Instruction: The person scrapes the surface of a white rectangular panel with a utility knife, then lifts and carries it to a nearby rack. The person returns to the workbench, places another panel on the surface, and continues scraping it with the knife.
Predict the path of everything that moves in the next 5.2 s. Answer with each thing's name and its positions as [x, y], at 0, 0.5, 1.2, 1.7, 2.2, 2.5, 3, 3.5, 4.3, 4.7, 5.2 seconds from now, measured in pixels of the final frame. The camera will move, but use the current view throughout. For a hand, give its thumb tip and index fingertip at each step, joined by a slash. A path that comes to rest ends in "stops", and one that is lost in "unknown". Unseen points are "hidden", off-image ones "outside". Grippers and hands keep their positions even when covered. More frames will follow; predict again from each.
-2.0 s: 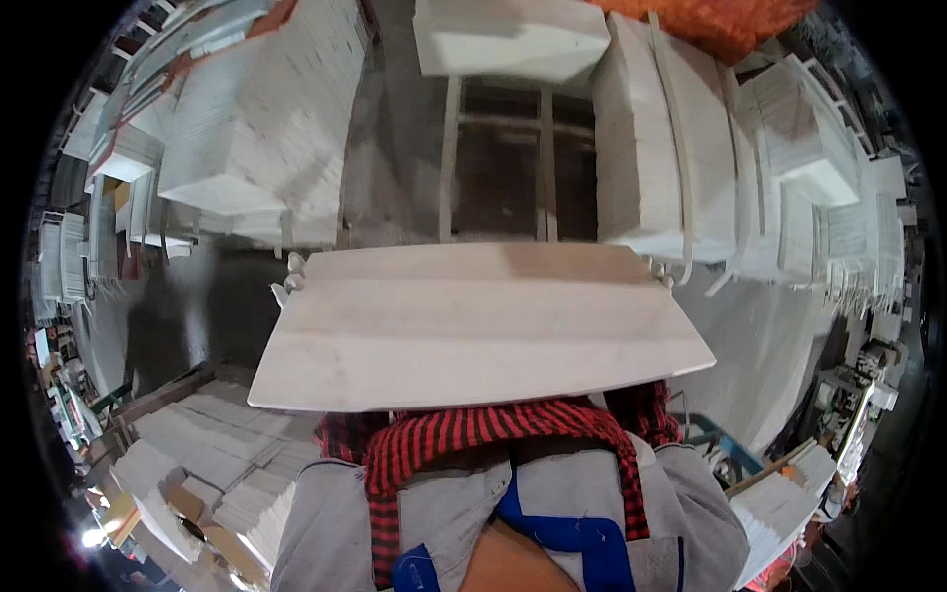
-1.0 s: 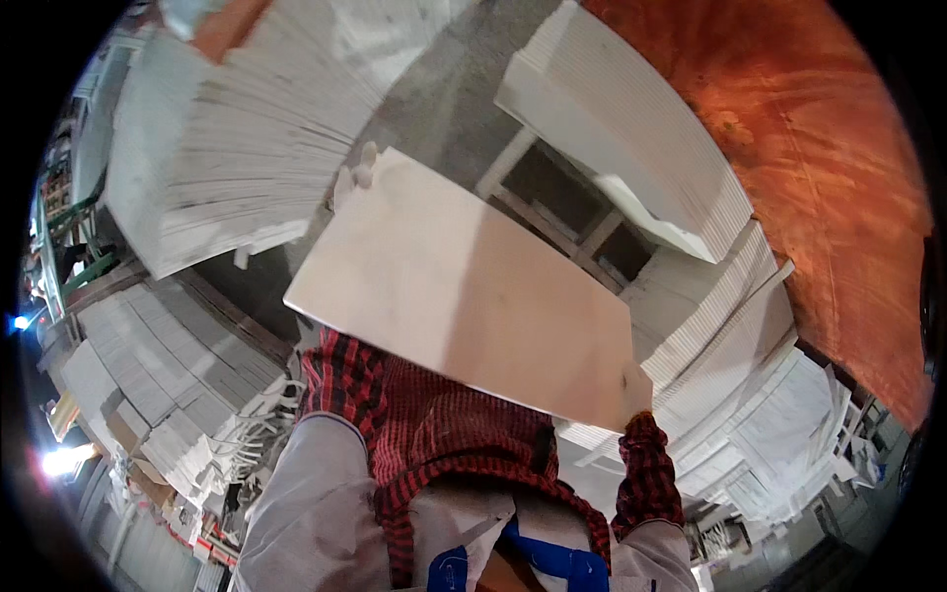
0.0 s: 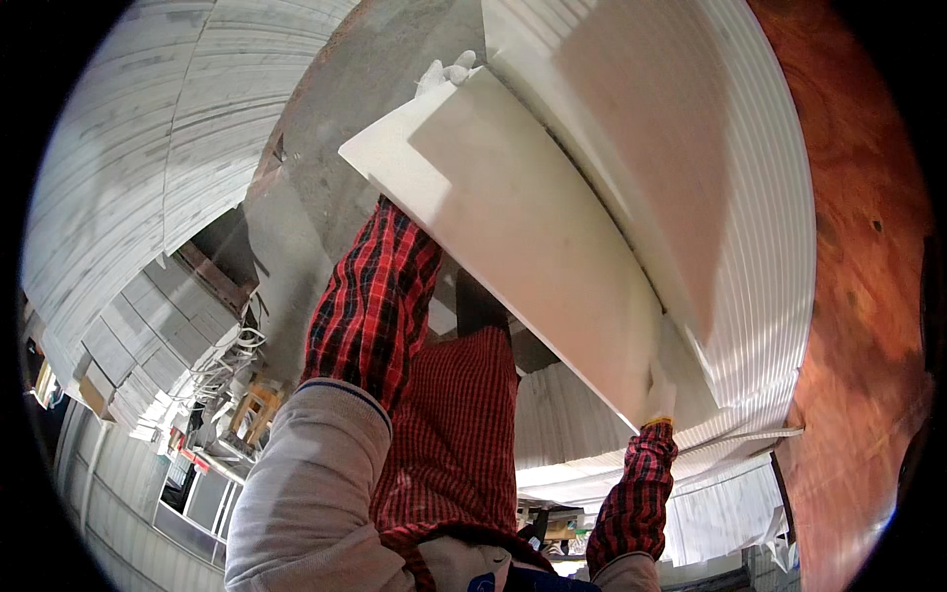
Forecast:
white rectangular stone panel: [525, 237] [559, 227] [640, 236] [640, 236] [640, 236] [640, 236] hidden hidden hidden hidden hidden
left hand: [435, 68]/[463, 64] [441, 49]/[474, 40] [345, 249]/[381, 241] [227, 356]/[243, 342] [285, 372]/[287, 372] [254, 355]/[260, 353] [120, 308]/[126, 302] [133, 246]/[138, 246] [96, 159]/[101, 161] [90, 146]/[94, 145] unknown
right hand: [646, 369]/[650, 362] [676, 372]/[668, 365] [539, 442]/[539, 433] [403, 428]/[410, 420] [357, 353]/[368, 336] [302, 323]/[298, 310] [161, 230]/[161, 237] [104, 144]/[111, 144] [124, 37]/[127, 35] unknown

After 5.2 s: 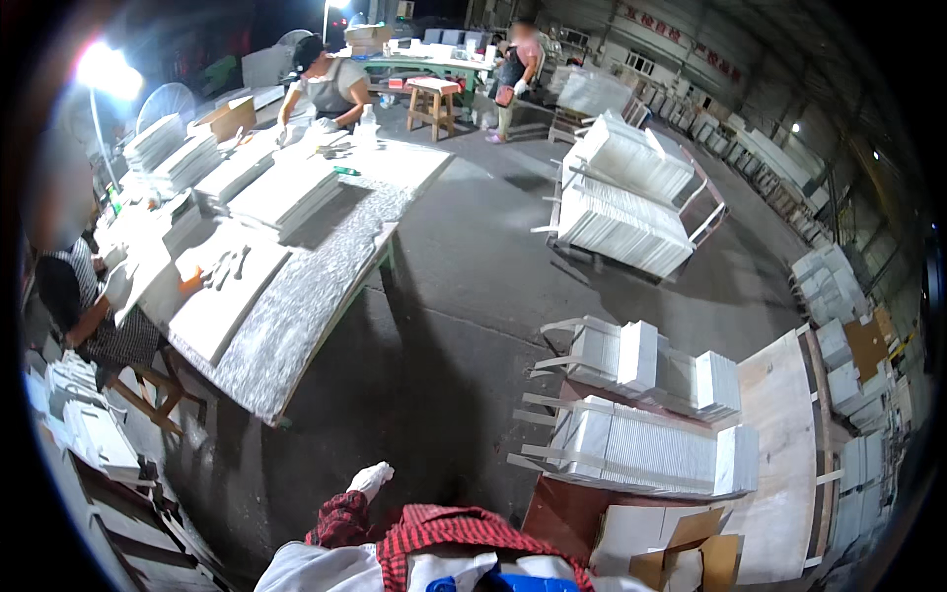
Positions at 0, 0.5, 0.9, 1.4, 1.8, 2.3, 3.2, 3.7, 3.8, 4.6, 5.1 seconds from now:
left hand: [387, 469]/[390, 476] [382, 396]/[382, 408] [446, 253]/[443, 266] [450, 238]/[451, 249] [468, 211]/[466, 219] [496, 156]/[495, 162] [492, 128]/[490, 131] [501, 121]/[501, 125] [503, 121]/[503, 124] [521, 103]/[519, 107] [516, 95]/[517, 99]
right hand: [534, 549]/[536, 547] [514, 345]/[508, 347] [554, 375]/[557, 377] [550, 227]/[550, 230] [541, 200]/[539, 205] [568, 219]/[571, 222] [557, 141]/[556, 143] [554, 156]/[557, 158] [557, 155]/[560, 156] [562, 123]/[563, 125] [552, 116]/[552, 118]

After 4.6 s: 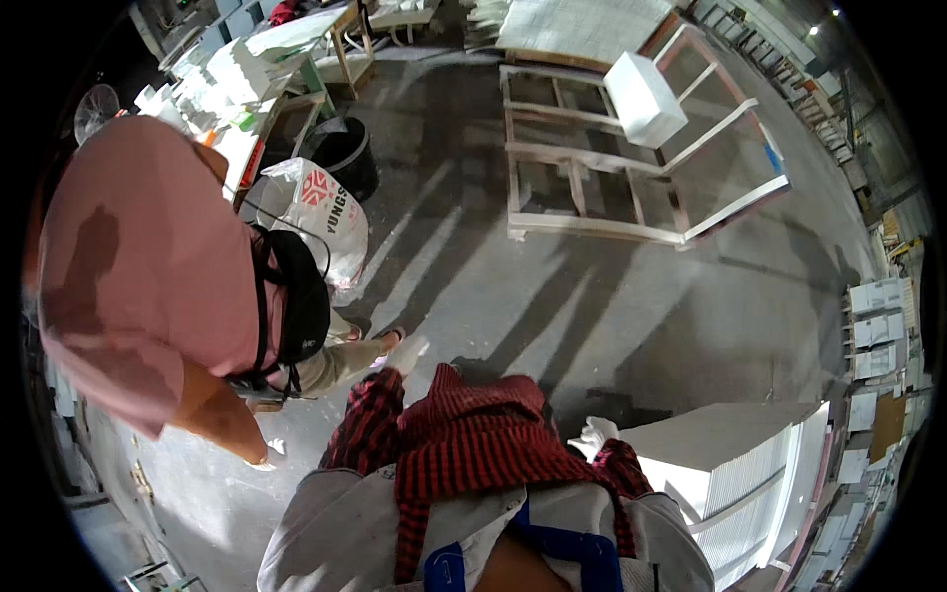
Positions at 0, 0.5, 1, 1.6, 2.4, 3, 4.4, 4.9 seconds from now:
left hand: [426, 341]/[423, 336] [397, 265]/[407, 276] [389, 199]/[389, 214] [390, 84]/[390, 91] [444, 47]/[441, 56] [491, 14]/[488, 21] [574, 42]/[574, 48] [615, 49]/[611, 52]
right hand: [580, 434]/[581, 433] [542, 344]/[542, 346] [506, 149]/[501, 153] [498, 157]/[500, 163] [520, 65]/[521, 67] [491, 61]/[491, 67] [600, 89]/[601, 102] [649, 105]/[652, 118]

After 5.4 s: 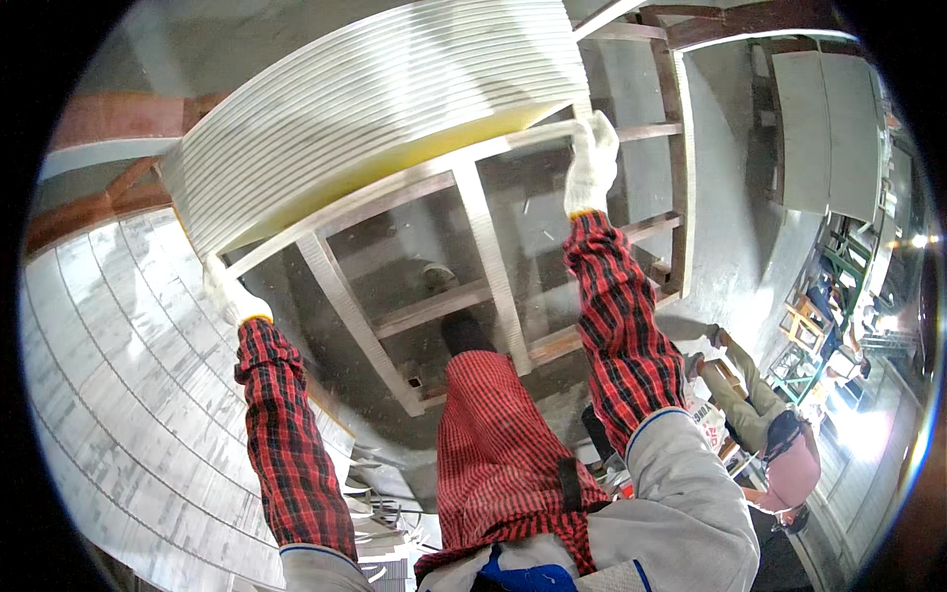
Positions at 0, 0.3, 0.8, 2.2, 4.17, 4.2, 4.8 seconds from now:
white rectangular stone panel: [400, 178] [414, 203] [412, 223] [590, 506] [689, 410] [691, 412] [713, 388]
left hand: [211, 257]/[212, 253] [265, 274]/[246, 272] [236, 291]/[250, 290] [432, 587]/[400, 569] [760, 378]/[739, 362] [764, 379]/[744, 364] [786, 366]/[770, 346]
right hand: [580, 123]/[593, 114] [612, 139]/[575, 124] [577, 141]/[550, 151] [676, 522]/[676, 506] [677, 482]/[661, 470] [677, 484]/[661, 471] [682, 457]/[670, 450]

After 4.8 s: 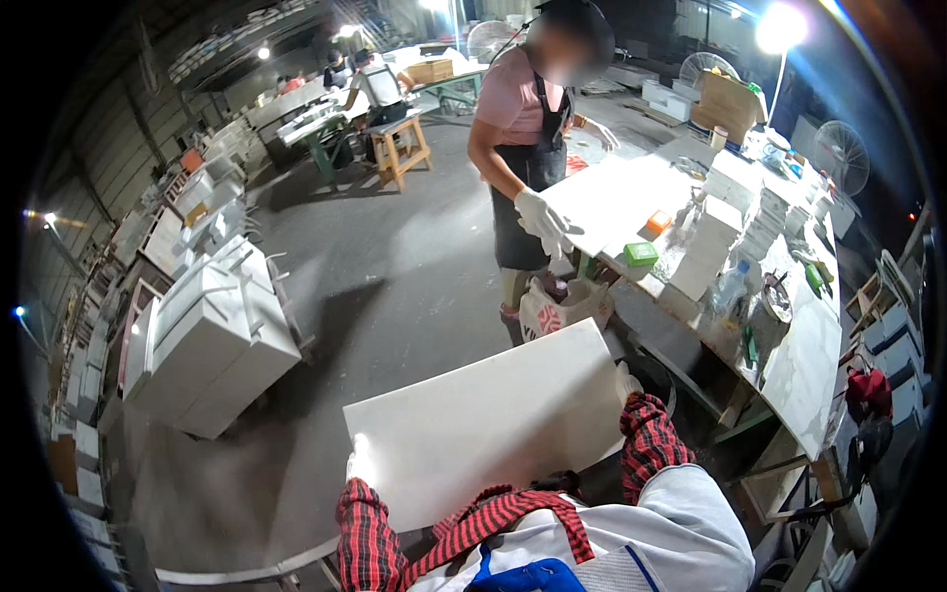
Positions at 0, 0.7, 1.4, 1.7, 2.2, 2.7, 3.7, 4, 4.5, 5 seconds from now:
white rectangular stone panel: [485, 420] [448, 354] [419, 310] [409, 279] [391, 252] [387, 227] [376, 200] [356, 182] [347, 161] [333, 154]
left hand: [358, 433]/[370, 446] [336, 365]/[349, 382] [325, 301]/[338, 319] [321, 276]/[323, 296] [310, 264]/[318, 281] [318, 218]/[328, 232] [319, 191]/[323, 207] [307, 173]/[307, 189] [295, 165]/[299, 177] [284, 162]/[283, 174]
right hand: [609, 363]/[613, 370] [568, 301]/[571, 324] [538, 284]/[542, 307] [513, 250]/[517, 273] [477, 216]/[485, 239] [473, 207]/[480, 230] [451, 182]/[457, 199] [423, 167]/[431, 184] [402, 144]/[407, 160] [388, 133]/[395, 147]

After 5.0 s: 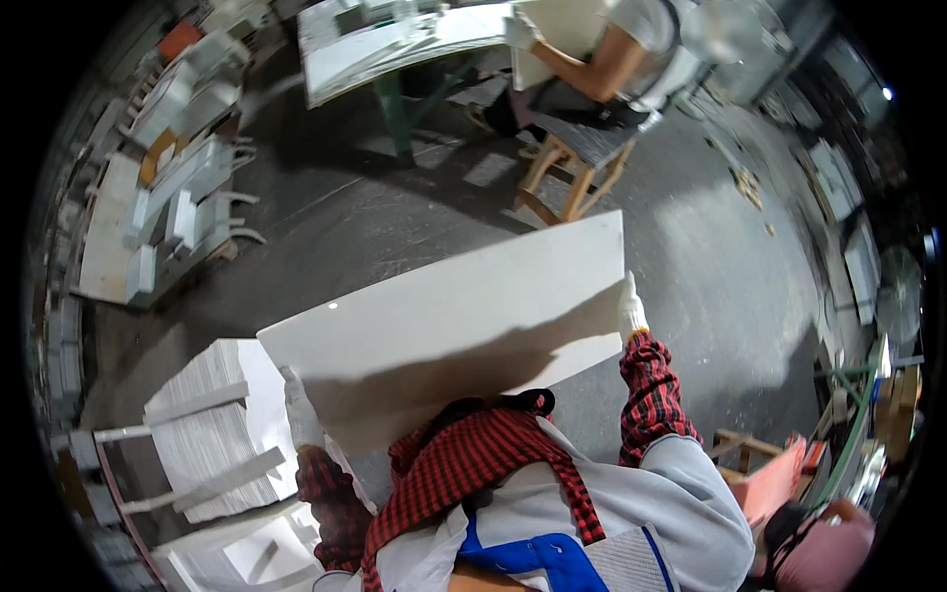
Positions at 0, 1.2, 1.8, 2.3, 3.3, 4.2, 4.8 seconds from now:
white rectangular stone panel: [459, 329] [335, 187] [322, 164] [265, 159] [254, 113] [260, 92] [279, 77]
left hand: [283, 371]/[287, 366] [217, 143]/[225, 152] [219, 130]/[230, 128] [179, 120]/[190, 121] [200, 72]/[211, 78] [231, 42]/[245, 47] [255, 28]/[268, 31]
right hand: [630, 271]/[619, 288] [525, 239]/[519, 236] [490, 211]/[488, 209] [411, 201]/[410, 197] [337, 157]/[346, 158] [296, 174]/[301, 173] [306, 159]/[310, 160]

